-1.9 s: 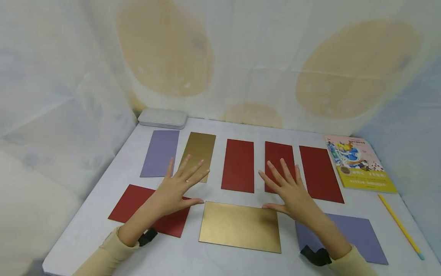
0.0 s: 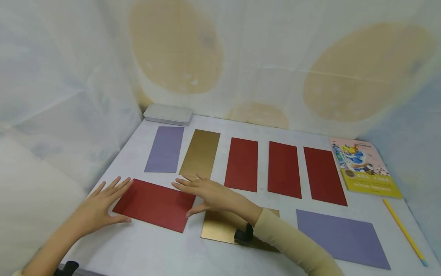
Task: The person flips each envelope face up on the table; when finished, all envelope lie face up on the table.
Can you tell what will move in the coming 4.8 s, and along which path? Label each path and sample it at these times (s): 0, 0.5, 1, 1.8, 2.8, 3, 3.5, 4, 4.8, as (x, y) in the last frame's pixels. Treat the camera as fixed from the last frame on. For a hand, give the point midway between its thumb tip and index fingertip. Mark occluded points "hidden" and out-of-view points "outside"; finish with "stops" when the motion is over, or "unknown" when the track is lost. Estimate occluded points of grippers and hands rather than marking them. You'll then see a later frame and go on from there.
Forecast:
red envelope: (155, 205) (155, 204) (155, 205) (154, 201) (158, 191) (159, 189) (161, 187) (160, 198) (162, 202)
left hand: (134, 201) (135, 203) (135, 204) (126, 199) (135, 185) (138, 181) (142, 176) (144, 184) (146, 196)
right hand: (182, 201) (182, 202) (185, 205) (181, 203) (183, 189) (185, 185) (189, 180) (190, 189) (192, 200)

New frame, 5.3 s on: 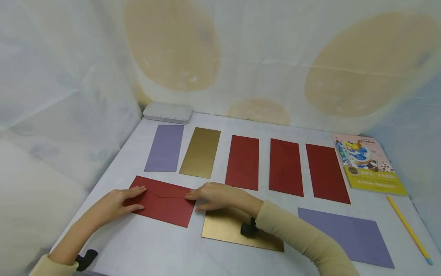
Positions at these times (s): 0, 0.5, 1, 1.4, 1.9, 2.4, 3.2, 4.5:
gold envelope: (243, 225) (243, 225) (243, 225) (243, 225) (243, 225) (243, 225) (244, 222) (251, 217)
left hand: (145, 199) (148, 198) (172, 199) (194, 201) (216, 210) (225, 221) (219, 225) (220, 210)
right hand: (192, 204) (194, 202) (214, 200) (236, 200) (260, 210) (273, 223) (273, 228) (287, 222)

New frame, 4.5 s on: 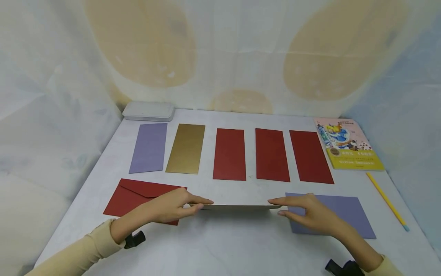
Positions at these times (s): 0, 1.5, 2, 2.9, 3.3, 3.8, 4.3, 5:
gold envelope: (240, 208) (233, 203) (233, 209) (232, 213) stops
left hand: (209, 205) (210, 190) (212, 190) (209, 201) (211, 199) (227, 197) (257, 203) (297, 217)
right hand: (275, 209) (269, 192) (268, 197) (265, 209) (265, 210) (275, 207) (298, 211) (357, 217)

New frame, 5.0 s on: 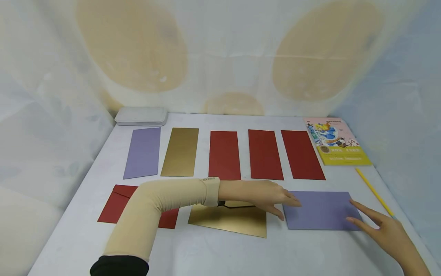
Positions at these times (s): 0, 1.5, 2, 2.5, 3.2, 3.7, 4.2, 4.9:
purple envelope: (321, 210) (322, 213) (331, 213) (336, 212) (324, 203) (320, 198) (316, 205) (315, 212)
left hand: (291, 213) (293, 215) (294, 213) (297, 215) (299, 199) (294, 191) (288, 192) (287, 197)
right hand: (349, 210) (350, 212) (369, 210) (369, 207) (359, 192) (352, 182) (344, 191) (341, 198)

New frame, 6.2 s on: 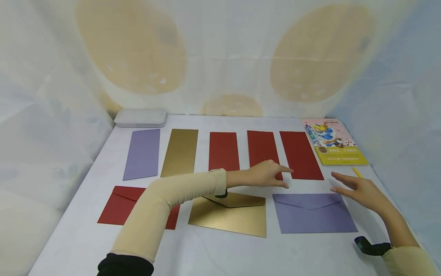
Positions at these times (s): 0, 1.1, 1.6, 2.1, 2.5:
left hand: (291, 181) (296, 175) (298, 172) (297, 172) (301, 170)
right hand: (332, 182) (318, 170) (317, 170) (322, 164) (327, 158)

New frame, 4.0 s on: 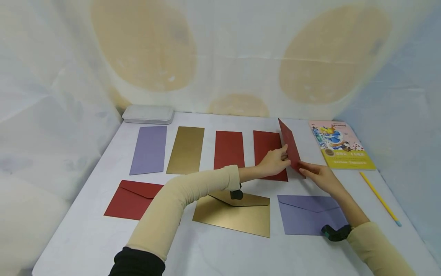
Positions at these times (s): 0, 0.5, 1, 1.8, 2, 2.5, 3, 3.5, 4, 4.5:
red envelope: (290, 147) (297, 150) (303, 154) stops
left hand: (290, 152) (296, 162) (300, 170) (301, 177) (303, 180) (300, 177) (282, 170) (263, 164) stops
right hand: (301, 165) (307, 170) (316, 173) (318, 175) (318, 177) (318, 175) (305, 167) (289, 162) (281, 159) (281, 155)

